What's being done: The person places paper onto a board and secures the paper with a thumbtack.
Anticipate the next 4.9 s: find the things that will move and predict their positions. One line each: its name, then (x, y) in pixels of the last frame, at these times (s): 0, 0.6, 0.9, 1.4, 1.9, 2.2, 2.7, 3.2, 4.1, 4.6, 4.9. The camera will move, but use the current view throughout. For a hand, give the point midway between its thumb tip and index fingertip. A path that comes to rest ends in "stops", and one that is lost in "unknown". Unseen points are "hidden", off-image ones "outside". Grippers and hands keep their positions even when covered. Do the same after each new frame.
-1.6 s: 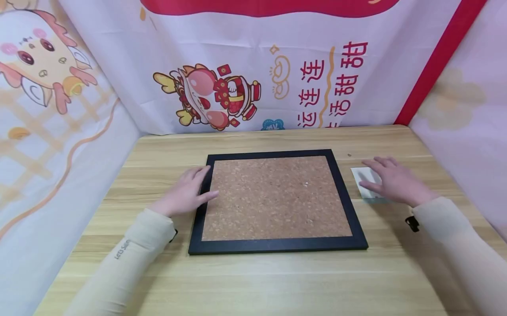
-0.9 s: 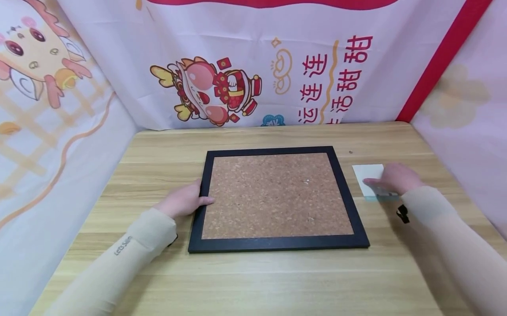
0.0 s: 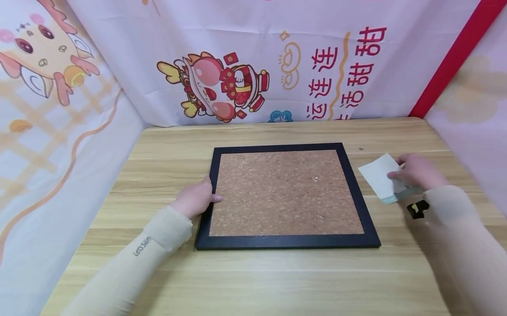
pale green note paper: (383, 177) (379, 163) (362, 165) (332, 175) (311, 181) (300, 181) (287, 186) (280, 193) (283, 206) stops
left hand: (211, 186) (211, 186) (211, 186) (211, 185) (214, 189) (236, 183) (267, 191) (273, 200) (271, 220) (263, 213) (256, 203)
right hand: (388, 171) (379, 155) (367, 161) (339, 173) (323, 181) (310, 182) (294, 185) (288, 190) (289, 184) stops

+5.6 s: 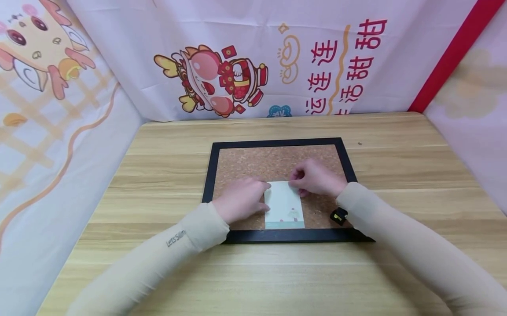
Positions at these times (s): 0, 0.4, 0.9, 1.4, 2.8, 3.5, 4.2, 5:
small metal thumbtack: (360, 143) (360, 143) (360, 143) (360, 143) (359, 145) (359, 141) (337, 149) (308, 173)
right hand: (286, 185) (285, 185) (287, 182) (337, 132) (356, 144) (357, 143) (335, 152) (307, 175)

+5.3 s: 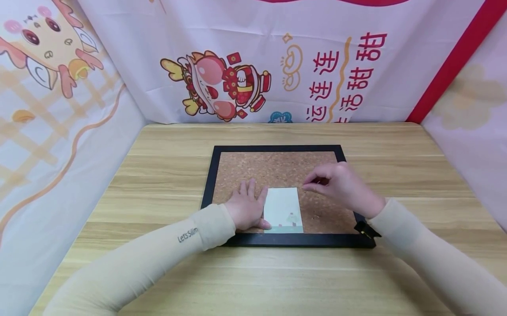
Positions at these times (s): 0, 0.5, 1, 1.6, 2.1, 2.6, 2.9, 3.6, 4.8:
small metal thumbtack: (303, 189) (293, 197) (286, 202) (284, 214) (285, 216) (283, 195) (286, 183) (279, 193) (279, 195)
right hand: (300, 188) (290, 198) (283, 205) (286, 223) (288, 226) (283, 199) (284, 185) (278, 191) (275, 193)

